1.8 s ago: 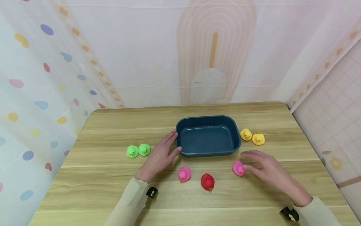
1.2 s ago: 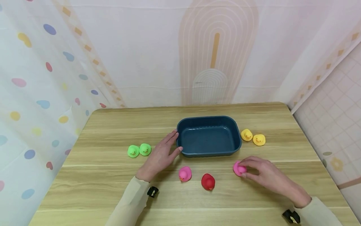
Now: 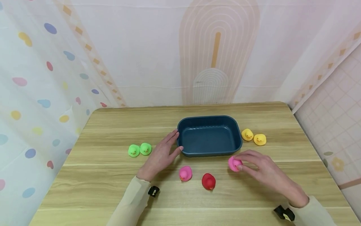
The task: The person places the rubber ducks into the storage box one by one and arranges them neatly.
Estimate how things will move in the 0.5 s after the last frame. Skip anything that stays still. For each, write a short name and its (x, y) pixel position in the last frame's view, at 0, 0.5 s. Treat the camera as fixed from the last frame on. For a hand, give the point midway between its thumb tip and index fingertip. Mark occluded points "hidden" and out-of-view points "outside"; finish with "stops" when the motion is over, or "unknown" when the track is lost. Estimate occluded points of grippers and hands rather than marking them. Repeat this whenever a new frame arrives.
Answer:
pink rubber duck: (235, 164) (223, 155)
right hand: (227, 163) (215, 155)

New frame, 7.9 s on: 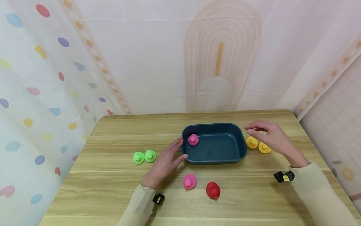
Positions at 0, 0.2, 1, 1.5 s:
right hand: (237, 130) (241, 132) (245, 138) (243, 139)

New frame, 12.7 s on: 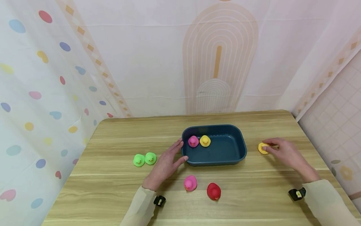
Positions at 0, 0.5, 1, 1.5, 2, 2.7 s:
yellow rubber duck: (264, 148) (264, 148) (262, 145) (257, 141) (248, 138) (233, 136)
right hand: (253, 145) (254, 145) (253, 142) (249, 139) (240, 137) (225, 135)

